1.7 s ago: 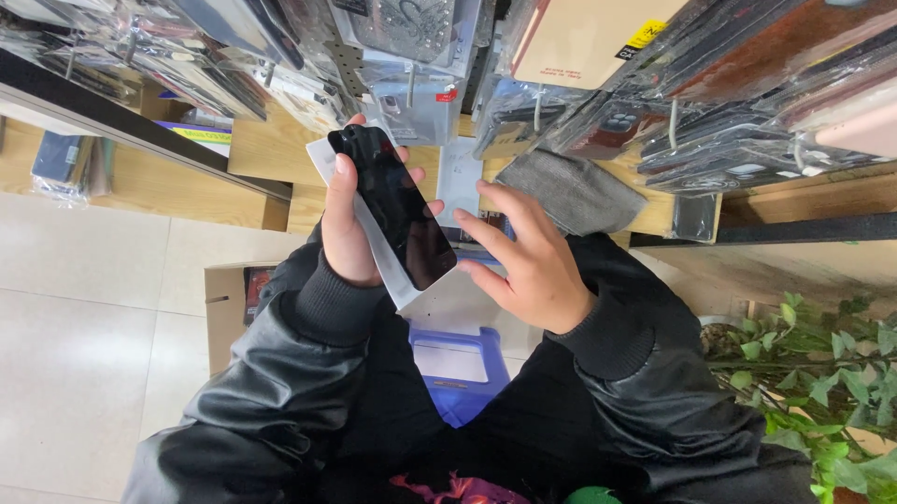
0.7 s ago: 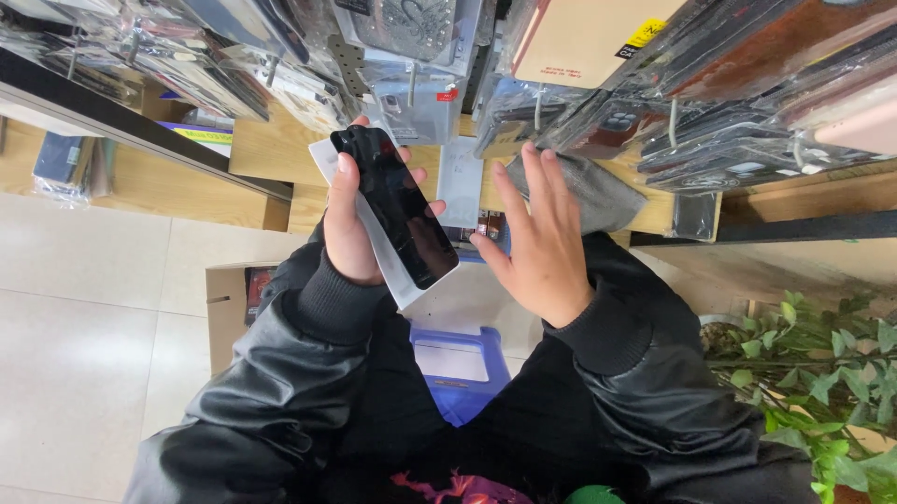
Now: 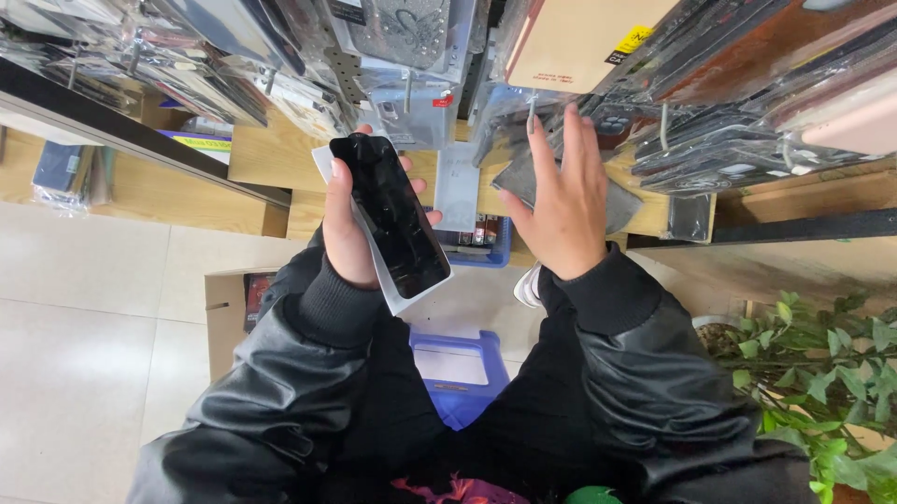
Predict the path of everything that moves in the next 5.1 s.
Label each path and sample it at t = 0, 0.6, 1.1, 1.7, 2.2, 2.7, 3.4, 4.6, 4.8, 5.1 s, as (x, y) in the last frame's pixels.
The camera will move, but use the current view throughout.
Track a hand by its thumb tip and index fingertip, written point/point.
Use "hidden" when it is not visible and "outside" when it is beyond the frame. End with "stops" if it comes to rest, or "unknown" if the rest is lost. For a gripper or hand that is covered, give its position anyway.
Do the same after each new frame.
black screen protector with eagle print: (391, 214) (412, 228) (436, 242) (445, 262) (418, 236) (443, 281) (444, 256) (411, 243) (407, 238) (393, 217)
white paper sleeve: (376, 249) (391, 238) (422, 249) (431, 263) (435, 240) (439, 219) (425, 259) (379, 157) (384, 151) (377, 205)
left hand: (337, 160)/(375, 127) (367, 176)/(430, 151) (379, 175)/(447, 158) (421, 204)/(475, 188) (367, 161)/(461, 175) (436, 201)/(485, 212) (413, 198)/(471, 183) (343, 162)/(378, 155) (337, 167)/(428, 165) (320, 167)/(410, 157)
right hand: (506, 187)/(533, 116) (481, 225)/(487, 172) (428, 317)/(405, 259) (467, 280)/(448, 214) (413, 359)/(374, 314) (452, 281)/(439, 215) (469, 247)/(485, 170) (449, 342)/(435, 226) (442, 329)/(436, 228) (442, 295)/(441, 242)

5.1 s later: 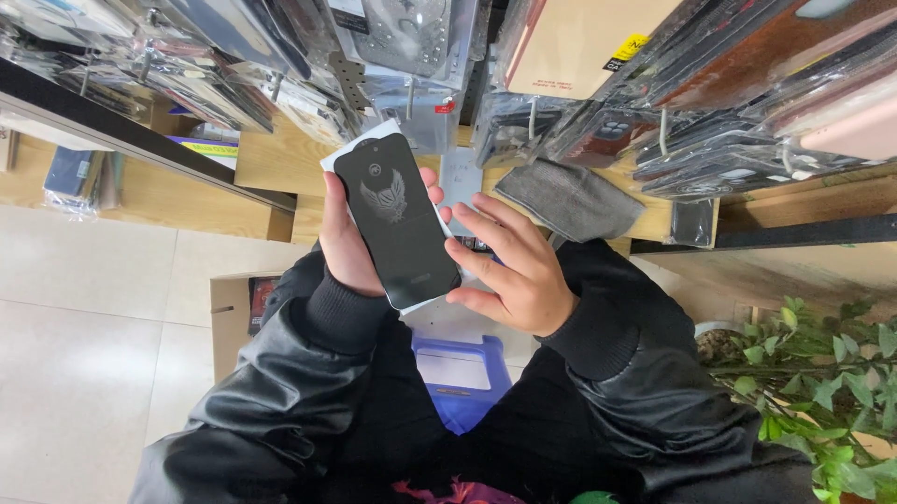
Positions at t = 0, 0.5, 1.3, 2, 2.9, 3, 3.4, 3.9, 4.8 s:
black screen protector with eagle print: (397, 221) (393, 218) (423, 226) (410, 220) (419, 229) (419, 229) (422, 233) stops
white paper sleeve: (381, 210) (344, 158) (403, 226) (391, 227) (400, 229) (400, 229) (403, 230) stops
left hand: (325, 172)/(414, 163) (341, 184)/(413, 168) (410, 188)/(414, 167) (384, 179)/(402, 171) (403, 183)/(416, 175) (403, 181)/(416, 174) (410, 188)/(420, 177) (414, 189)/(425, 173) (429, 197)/(439, 181)
right hand: (445, 299)/(444, 246) (453, 312)/(438, 259) (438, 311)/(416, 256) (440, 340)/(415, 308) (438, 309)/(421, 267) (439, 310)/(422, 266) (438, 309)/(421, 257) (440, 301)/(422, 251) (445, 299)/(432, 268)

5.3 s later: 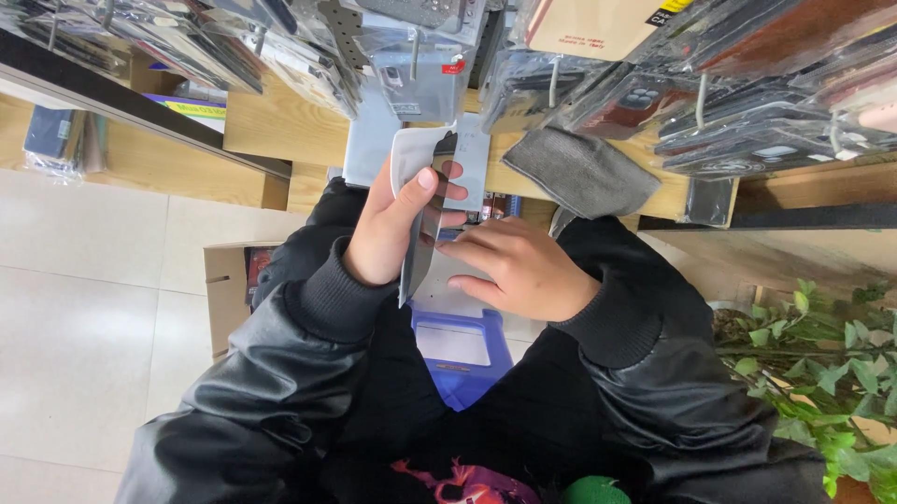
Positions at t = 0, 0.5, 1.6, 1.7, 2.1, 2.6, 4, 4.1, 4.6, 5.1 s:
black screen protector with eagle print: (428, 217) (429, 218) (432, 220) (433, 220) (432, 220) (431, 215) (426, 233) (427, 236) (438, 226) (449, 236)
white paper sleeve: (411, 210) (412, 211) (416, 210) (416, 210) (416, 210) (413, 209) (409, 206) (410, 210) (421, 201) (433, 205)
left hand: (428, 167)/(444, 156) (430, 171)/(448, 159) (438, 176)/(454, 160) (439, 175)/(454, 160) (438, 173)/(454, 159) (429, 168)/(451, 154) (430, 194)/(470, 208) (427, 186)/(469, 201) (445, 172)/(469, 170) (427, 165)/(501, 183)
right hand: (447, 283)/(437, 251) (448, 283)/(439, 250) (447, 282)/(440, 253) (446, 281)/(438, 254) (446, 279)/(437, 258) (450, 299)/(450, 294) (460, 258)/(475, 239) (464, 244)/(479, 229) (491, 210)/(510, 148) (500, 214)/(503, 166)

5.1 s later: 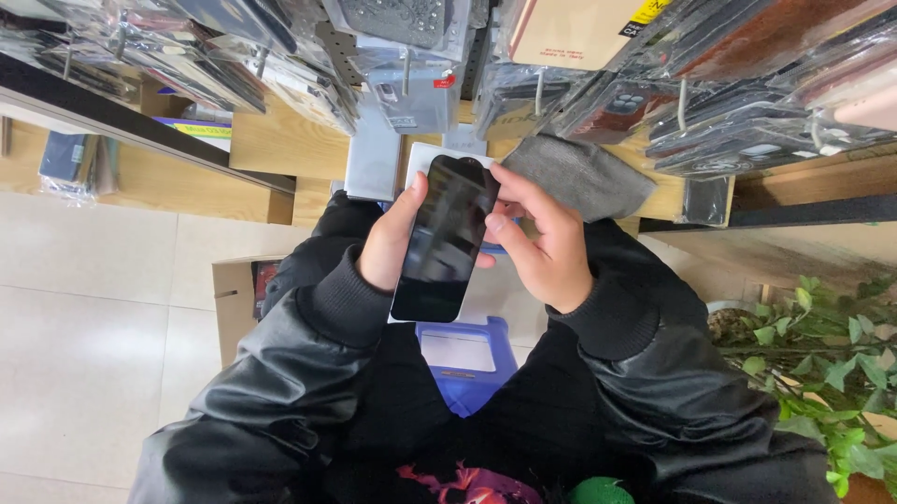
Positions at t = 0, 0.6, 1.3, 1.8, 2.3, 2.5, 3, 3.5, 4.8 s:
black screen protector with eagle print: (444, 239) (473, 224) (577, 219) (641, 181) (621, 200) (607, 205) (607, 199) (602, 197) (526, 207)
white paper sleeve: (428, 210) (455, 217) (445, 216) (385, 178) (460, 241) (474, 271) (472, 295) (476, 304) (497, 311)
left hand: (420, 172)/(492, 187) (506, 234)/(474, 177) (439, 182)/(441, 204) (367, 155)/(370, 174) (468, 227)/(475, 221) (491, 260)/(501, 246) (499, 288)/(513, 275) (502, 296)/(512, 286) (490, 263)/(548, 255)
right hand: (493, 217)/(494, 171) (492, 212)/(487, 155) (659, 147)/(576, 116) (748, 126)/(670, 76) (719, 136)/(629, 96) (705, 136)/(613, 98) (703, 135)/(615, 94) (698, 132)/(609, 90) (590, 164)/(531, 146)

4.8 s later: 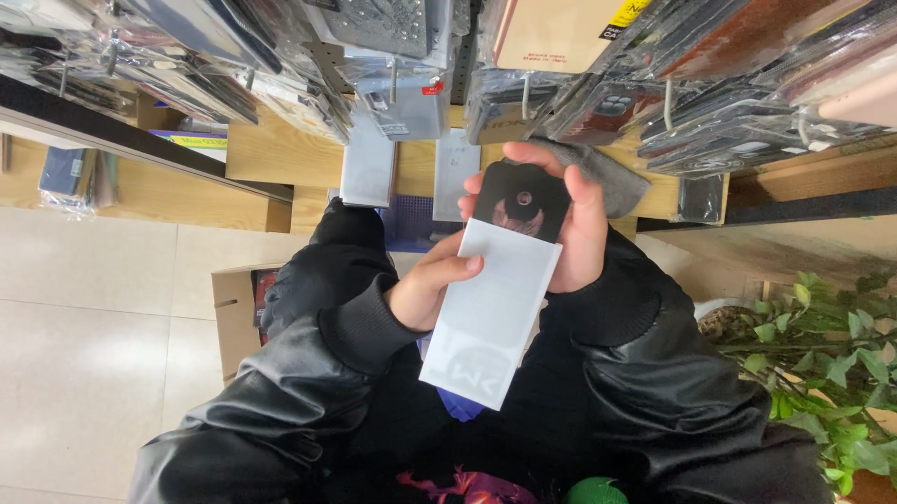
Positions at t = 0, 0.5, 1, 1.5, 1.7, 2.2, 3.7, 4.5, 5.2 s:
black screen protector with eagle print: (516, 210) (503, 224) hidden hidden hidden hidden hidden hidden hidden
white paper sleeve: (489, 314) (482, 315) (464, 322) (430, 239) (428, 244) (445, 248) (368, 151) (359, 170) (359, 170)
left hand: (481, 267)/(540, 257) (469, 275)/(543, 276) (468, 258)/(514, 258) (395, 164)/(400, 151) (399, 165)/(405, 155) (417, 175)/(427, 164) (395, 162)/(358, 144) (508, 256)/(493, 241) (520, 274)/(496, 228)
right hand: (577, 166)/(519, 150) (545, 185)/(486, 199) (521, 212)/(453, 230) (434, 278)/(430, 271) (435, 280)/(434, 272) (451, 265)/(456, 258) (437, 268)/(444, 259) (458, 258)/(461, 256) (505, 296)/(507, 288)

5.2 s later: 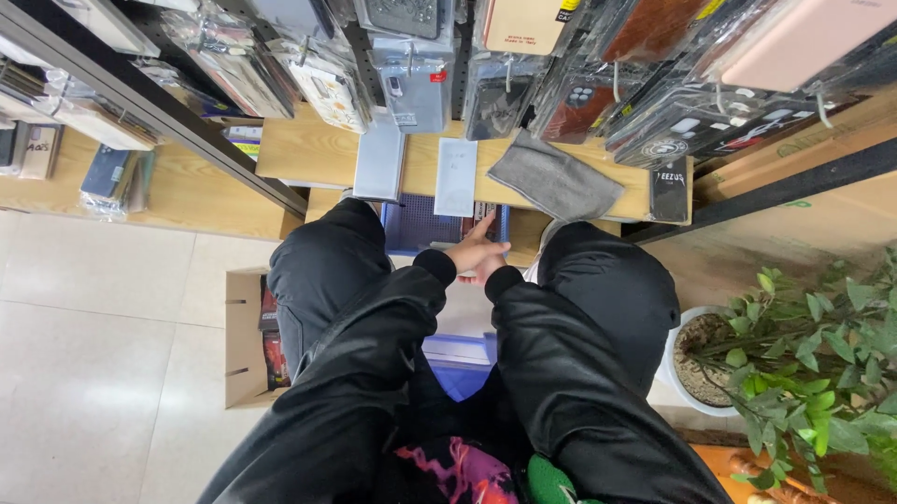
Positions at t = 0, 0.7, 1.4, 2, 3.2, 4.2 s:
left hand: (516, 246)/(494, 215) (480, 224)/(495, 234) (455, 236)/(450, 243) (461, 244)/(444, 243) (450, 211)/(433, 201) (450, 213)/(438, 201)
right hand: (503, 282)/(505, 278) (452, 265)/(456, 260) (438, 234)/(430, 230) (440, 231)/(434, 229) (461, 199)/(472, 200) (467, 211)/(464, 215)

